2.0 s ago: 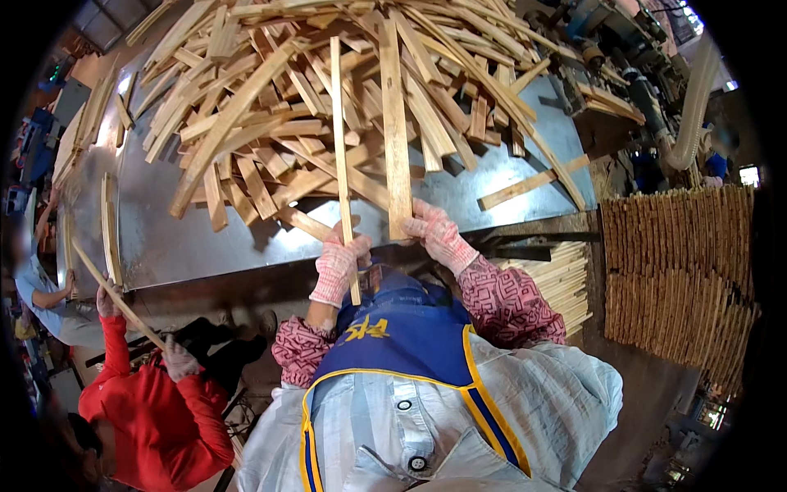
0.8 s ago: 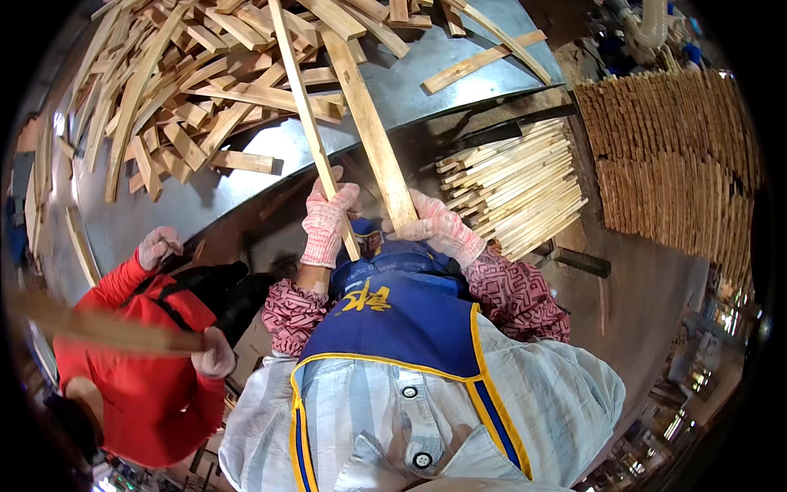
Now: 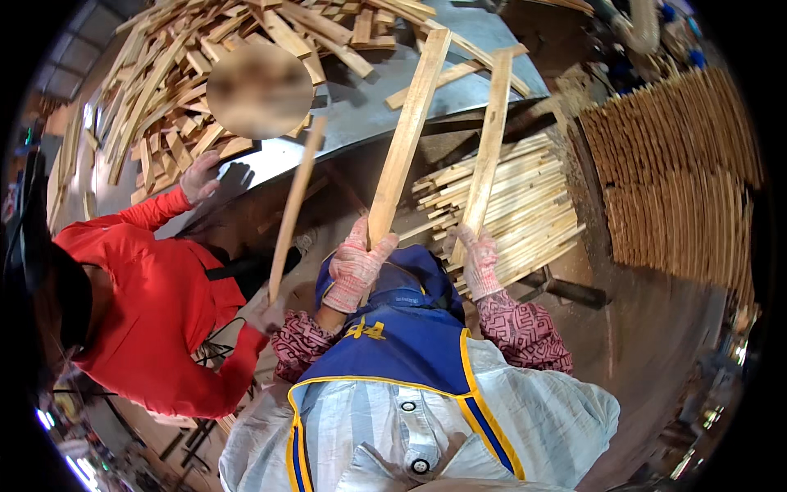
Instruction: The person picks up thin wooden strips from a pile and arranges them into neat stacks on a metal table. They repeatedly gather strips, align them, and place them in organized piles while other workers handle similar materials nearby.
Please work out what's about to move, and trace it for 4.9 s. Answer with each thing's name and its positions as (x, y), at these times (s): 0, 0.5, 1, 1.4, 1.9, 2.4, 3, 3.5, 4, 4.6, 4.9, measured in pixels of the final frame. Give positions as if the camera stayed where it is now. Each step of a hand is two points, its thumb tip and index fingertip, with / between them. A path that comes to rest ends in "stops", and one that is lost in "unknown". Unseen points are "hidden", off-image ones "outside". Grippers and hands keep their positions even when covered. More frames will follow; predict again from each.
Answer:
long pale wooden strip: (406, 141) (480, 244) (512, 264) (500, 223) (397, 265) (317, 353) (268, 439) (228, 421) (196, 419) (178, 445) (184, 443)
flat wooden strip with dark knot: (487, 154) (528, 250) (549, 252) (540, 236) (456, 207) (373, 321) (263, 408) (226, 398) (188, 416) (208, 399) (127, 382)
left hand: (393, 238)/(375, 219) (434, 333)/(412, 299) (455, 331)/(446, 290) (460, 307)/(445, 269) (418, 323)/(399, 287) (358, 377)/(346, 358) (309, 445)/(294, 436) (251, 421)/(251, 416) (212, 417)/(214, 414) (197, 458)/(194, 441) (185, 437)/(191, 436)
right hand: (462, 226)/(457, 231) (491, 300)/(484, 299) (509, 287)/(502, 285) (510, 285)/(498, 271) (469, 276)/(461, 275) (431, 341)/(443, 333) (304, 406)/(311, 397) (251, 388)/(259, 381) (217, 425)/(221, 418) (160, 370)/(156, 373) (145, 374)/(132, 366)

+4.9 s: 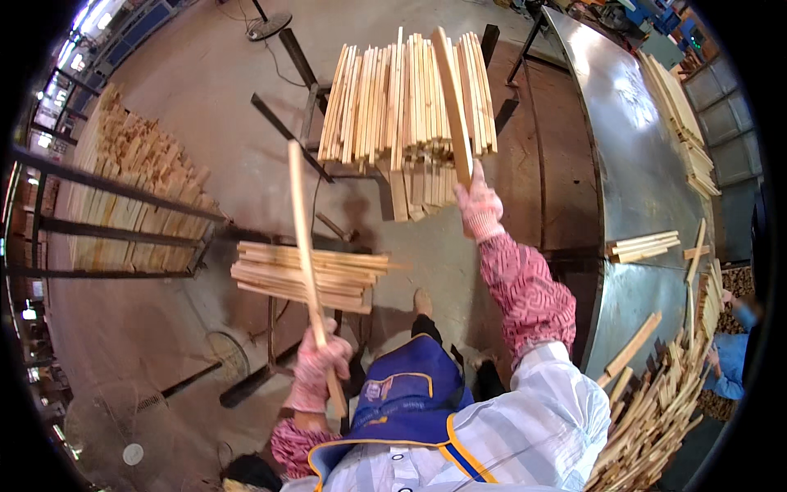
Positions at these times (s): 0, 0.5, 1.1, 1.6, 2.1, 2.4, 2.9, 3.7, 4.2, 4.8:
long pale wooden strip: (310, 277) (374, 247) (444, 259) (540, 298) (633, 304) (625, 308) (632, 271) (624, 179) (620, 133) (647, 185)
flat wooden strip with dark knot: (455, 111) (473, 89) hidden hidden hidden hidden hidden hidden hidden hidden
small bunch of pale strips: (643, 246) (643, 246) (643, 246) (643, 246) (643, 246) (655, 233) (629, 241) (617, 161) (609, 118) (620, 117)
left hand: (339, 346)/(331, 323) (394, 319)/(383, 306) (413, 347)/(419, 317) (508, 347)/(511, 329) (607, 298)/(608, 280) (619, 255)/(625, 219) (615, 233)/(613, 236) (601, 155)/(597, 149) (595, 107)/(591, 102) (606, 145)/(605, 138)
right hand: (456, 185)/(480, 160) (468, 128)/(471, 113) (458, 348)/(465, 334) (522, 360)/(527, 351) (597, 320)/(599, 313) (599, 317)/(597, 314) (602, 262)/(598, 274) (604, 175)/(592, 188) (596, 116)/(586, 129) (638, 194)/(627, 189)

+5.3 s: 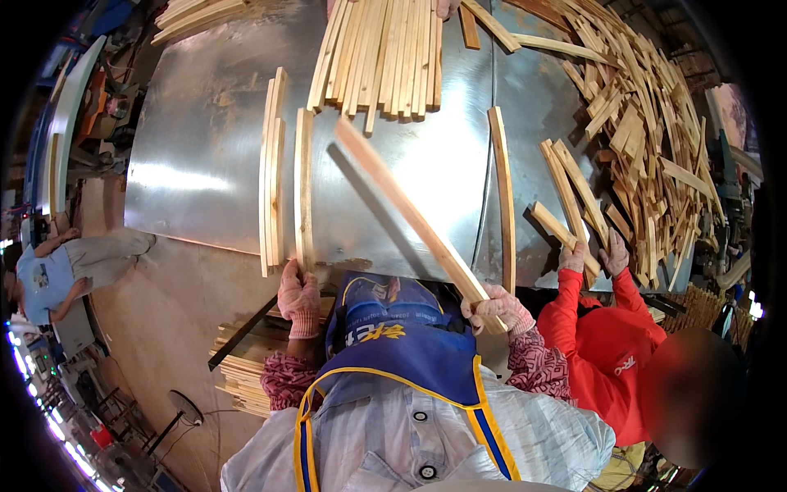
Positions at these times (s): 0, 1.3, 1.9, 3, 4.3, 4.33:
long pale wooden strip: (421, 224) (462, 126) (329, 149) (335, 152) (373, 138) (380, 139)
small bunch of pale strips: (272, 172) (269, 109) (208, 159) hidden hidden hidden
narrow curved wooden strip: (304, 188) (276, 126) hidden hidden hidden hidden
wide bundle of curved strips: (381, 55) (381, 55) (230, 158) (193, 190) (225, 160) (225, 160)
left hand: (308, 276)/(294, 261) (276, 181)/(254, 164) (215, 220)/(199, 204) (195, 240)/(204, 233) (369, 201)/(327, 179) (367, 200)/(326, 177)
right hand: (479, 306)/(461, 289) (455, 148)/(464, 146) (321, 199)/(350, 185) (353, 187)/(361, 178) (381, 199)/(394, 191) (385, 202)/(397, 193)

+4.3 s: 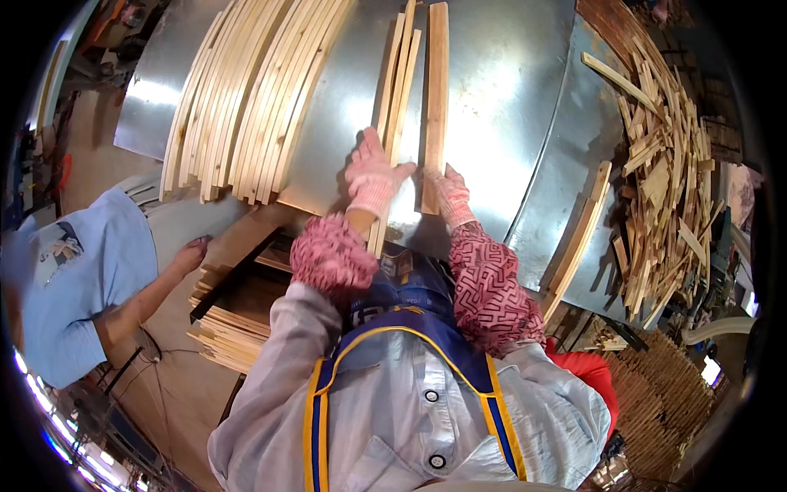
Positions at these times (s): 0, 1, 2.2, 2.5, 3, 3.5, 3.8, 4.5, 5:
long pale wooden strip: (435, 108) (461, 120) (431, 136) (428, 144) (427, 143) (394, 109) (409, 85) stops
bunch of three thin strips: (396, 121) (545, 84) (257, 328) (257, 344) hidden hidden hidden hidden hidden
short flat wooden strip: hidden hidden hidden hidden hidden (653, 148) (653, 144) outside outside
broad curved wooden strip: (620, 81) (620, 81) (620, 81) (620, 81) (620, 81) (620, 81) (620, 81) (616, 85) (564, 93)
left hand: (403, 167)/(361, 133) (448, 207)/(416, 176) (292, 336)/(283, 344) (256, 336)/(240, 339) (434, 172)/(418, 167) (408, 148)/(394, 118) (536, 127)/(540, 103) (501, 105)/(510, 90) (549, 118)/(544, 120)
right hand: (416, 172)/(427, 165) (465, 174)/(458, 174) (426, 212)/(455, 177) (417, 212)/(425, 191) (435, 222)/(425, 218) (618, 149)/(630, 158) (594, 167)/(608, 157) (601, 67)/(599, 77) (626, 131)/(632, 146)

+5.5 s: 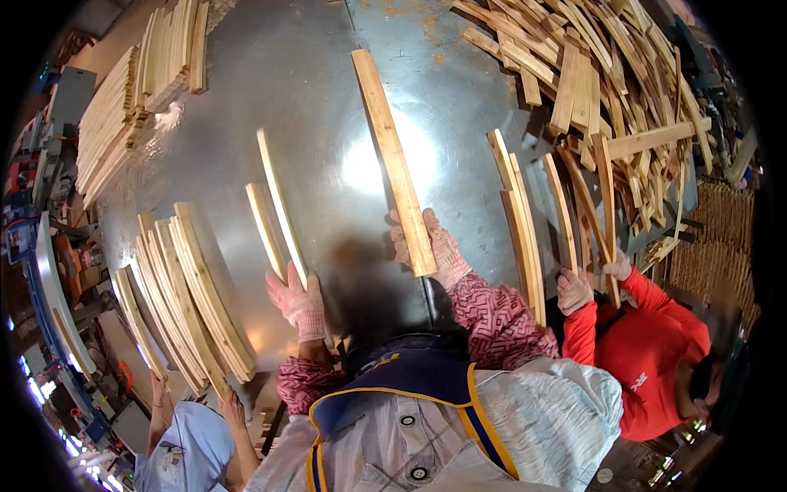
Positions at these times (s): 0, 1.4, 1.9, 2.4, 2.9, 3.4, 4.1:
flat tan wooden strip: (393, 162) (353, 155) (282, 219) hidden hidden hidden hidden
slim wooden strip: hidden (587, 79) (431, 158) (284, 193) (290, 198) hidden hidden
light flat wooden strip: hidden hidden (597, 117) (595, 116) (425, 151) (285, 192) (278, 199)
broad long wooden strip: (654, 137) (654, 137) (654, 137) (654, 137) (659, 143) (574, 188) (396, 93)
left hand: (309, 276)/(287, 256) (358, 242)/(342, 225) (414, 232)/(400, 217) (320, 252)/(290, 221) (411, 223)/(404, 207) (347, 227)/(330, 202) (391, 219)/(393, 217)
right hand: (427, 208)/(396, 217) (565, 110)/(567, 114) (425, 249)/(429, 238) (568, 154)/(573, 156) (593, 138)/(592, 150) (447, 233)/(440, 219) (500, 68)/(509, 73)

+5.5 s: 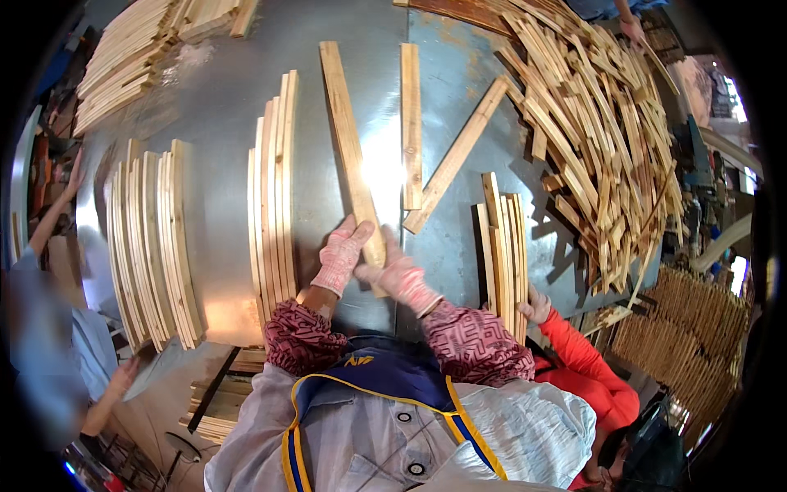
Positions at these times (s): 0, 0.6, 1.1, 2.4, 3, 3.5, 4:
plain wooden slat: (350, 160) (286, 195) hidden hidden hidden hidden hidden
short wooden slat: (411, 125) (411, 113) (303, 193) hidden hidden hidden hidden
reddish wooden strip: (457, 154) (462, 150) (398, 212) (375, 209) (370, 231) (324, 192) (322, 201)
bunch of straight strips: hidden hidden (286, 184) (300, 201) (303, 197) (322, 211) (391, 208)
bunch of bowed strips: (261, 215) (261, 215) (259, 229) (267, 214) (247, 217) (247, 217) (264, 183)
left hand: (362, 222)/(356, 215) (427, 183)/(404, 154) (317, 268)/(292, 244) (289, 300)/(259, 257) (311, 269)/(286, 237) (323, 318)/(308, 277) (274, 264)/(252, 233)
right hand: (367, 257)/(390, 218) (452, 149)/(490, 148) (387, 231)/(390, 231) (350, 234)/(358, 225) (348, 249)/(367, 232) (308, 249)/(337, 218) (378, 244)/(418, 213)

